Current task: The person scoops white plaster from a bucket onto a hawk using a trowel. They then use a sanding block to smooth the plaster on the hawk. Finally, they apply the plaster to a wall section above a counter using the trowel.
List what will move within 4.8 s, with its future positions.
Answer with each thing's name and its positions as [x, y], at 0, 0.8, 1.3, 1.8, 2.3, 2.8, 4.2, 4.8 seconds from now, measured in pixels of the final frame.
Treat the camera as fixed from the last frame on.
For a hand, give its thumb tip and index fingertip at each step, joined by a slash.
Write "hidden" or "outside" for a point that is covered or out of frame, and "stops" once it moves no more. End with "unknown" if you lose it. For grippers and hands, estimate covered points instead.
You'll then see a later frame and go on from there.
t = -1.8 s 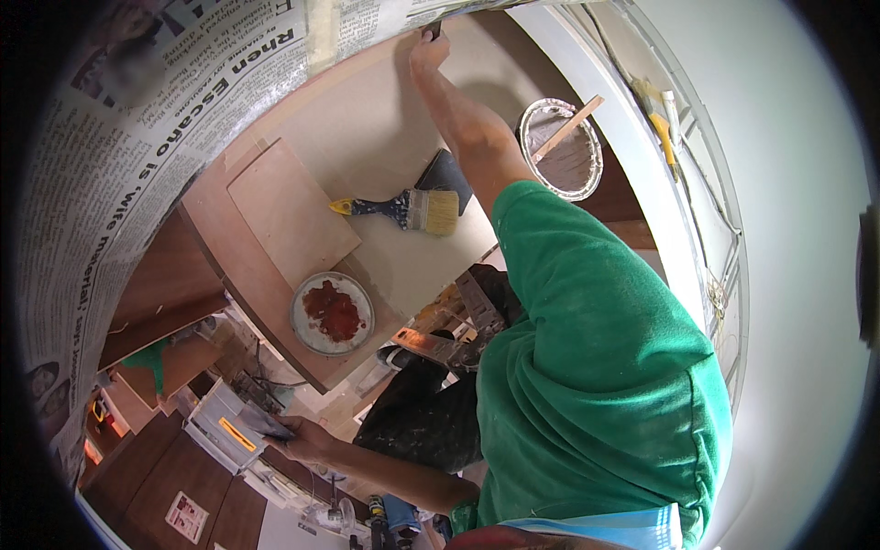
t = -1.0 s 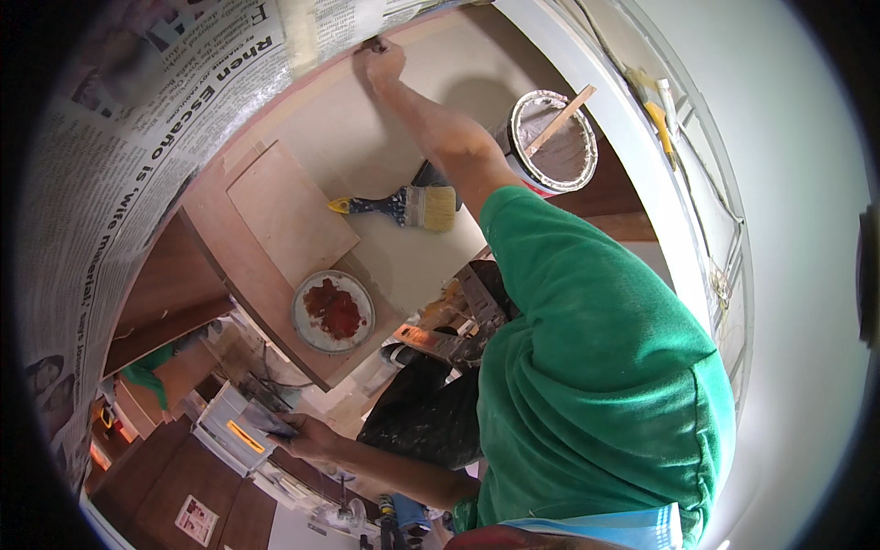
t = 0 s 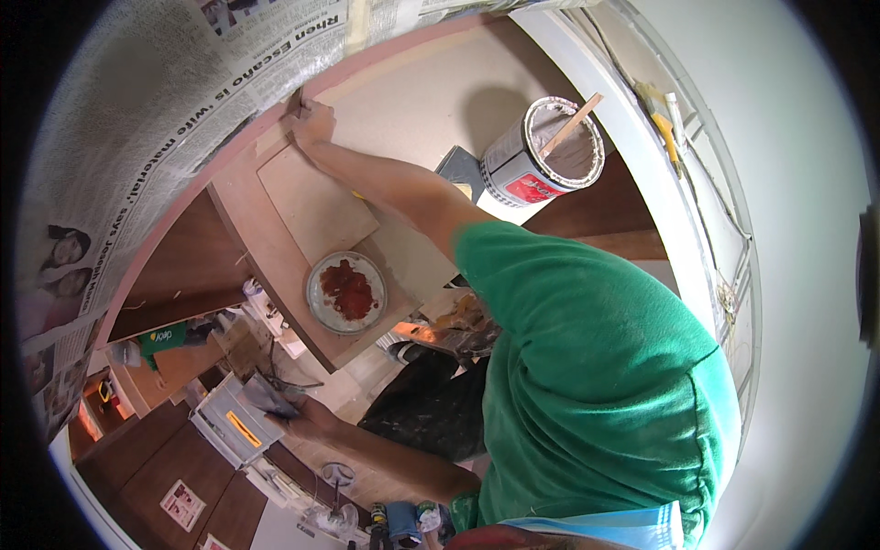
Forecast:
small dark metal putty scraper: [298, 104] [363, 333] [364, 79] [391, 48] [392, 52] [399, 50] [381, 55] [378, 61]
wide metal scraper loaded with pink putty: [267, 396] [328, 363] [269, 375] [274, 384] stops
left hand: [267, 416]/[257, 399] [293, 361]/[305, 321] [246, 388]/[243, 366] [245, 395]/[241, 376] stops
right hand: [295, 116]/[304, 102] [394, 340]/[362, 356] [384, 82]/[374, 75] [401, 51]/[393, 48] [406, 47]/[400, 47] [409, 48]/[404, 46] [395, 64]/[383, 54] [394, 65]/[380, 58]

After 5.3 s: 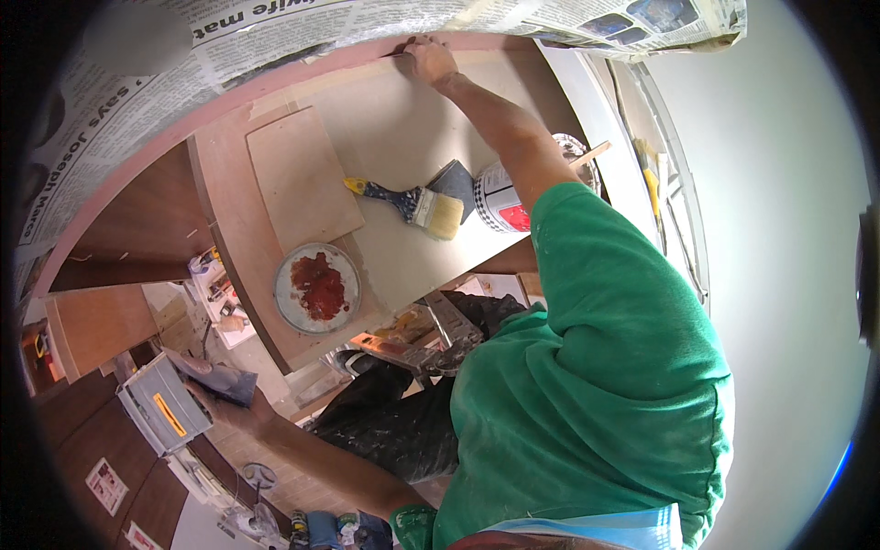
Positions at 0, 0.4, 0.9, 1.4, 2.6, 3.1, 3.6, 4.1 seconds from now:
small dark metal putty scraper: [399, 52] [398, 61] [377, 66] [332, 87] [458, 62] [474, 52] [432, 49] [370, 51]
wide metal scraper loaded with pink putty: [219, 378] [220, 377] [219, 376] [219, 375] [204, 384] [204, 375] [201, 380] [201, 386]
right hand: [416, 59]/[404, 49] [416, 63]/[406, 54] [395, 63]/[389, 56] [347, 87]/[330, 84] [452, 72]/[454, 66] [473, 53]/[467, 50] [423, 55]/[436, 48] [352, 69]/[370, 57]

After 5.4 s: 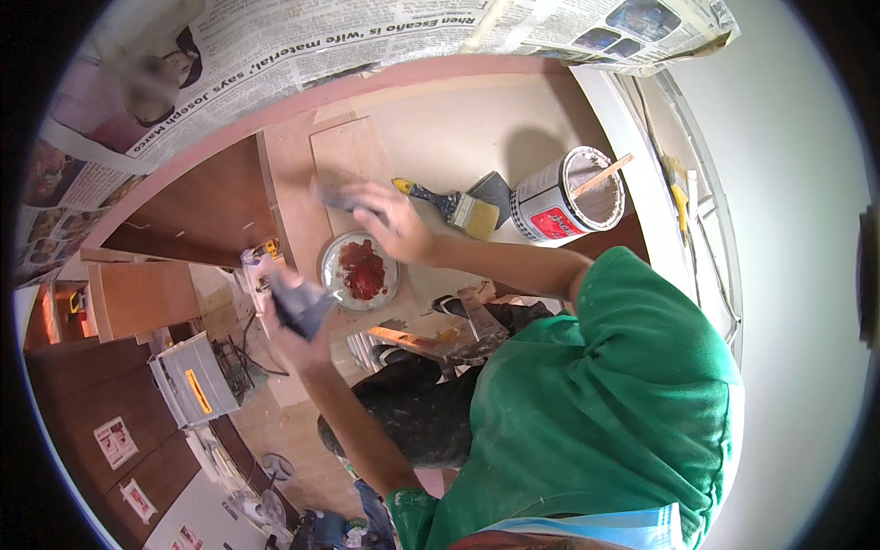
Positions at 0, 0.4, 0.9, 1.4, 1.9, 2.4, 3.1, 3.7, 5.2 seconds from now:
small dark metal putty scraper: [340, 201] [366, 218] [422, 82] [411, 75] [413, 78] [412, 80] [413, 81] [386, 135] [453, 104]
wide metal scraper loaded with pink putty: [298, 301] [338, 281] [279, 302] [277, 301] [278, 302] [278, 304] [279, 303] [277, 297] [290, 407]
left hand: [274, 304]/[273, 285] [290, 274]/[306, 248] [239, 303]/[249, 278] [238, 305]/[250, 281] [239, 306]/[251, 283] [239, 307]/[249, 284] [242, 306]/[252, 283] [242, 301]/[247, 280] [291, 416]/[262, 412]
right hand: [361, 213]/[346, 200] [413, 212]/[368, 206] [441, 81]/[435, 75] [430, 75]/[422, 71] [431, 76]/[423, 72] [430, 76]/[423, 72] [431, 78]/[424, 73] [414, 145]/[393, 135] [449, 117]/[443, 110]

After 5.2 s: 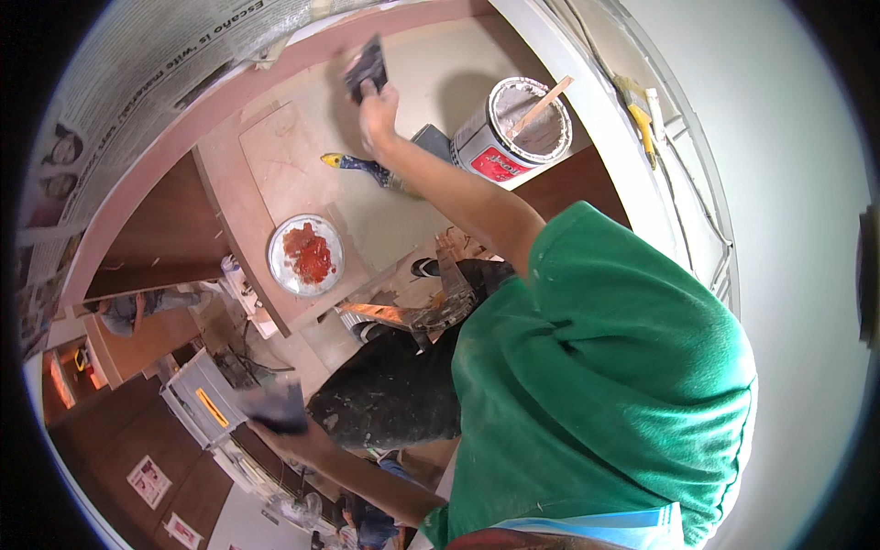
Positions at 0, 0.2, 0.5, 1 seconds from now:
small dark metal putty scraper: [366, 70] [424, 39] [457, 26] [462, 28]
wide metal scraper loaded with pink putty: [274, 406] [309, 444] [280, 446] [300, 452]
left hand: [275, 415]/[250, 416] [287, 449]/[282, 431] [294, 454]/[296, 446] [289, 454]/[288, 447]
right hand: [365, 84]/[358, 79] [422, 52]/[426, 43] [448, 37]/[452, 29] [451, 20]/[452, 22]

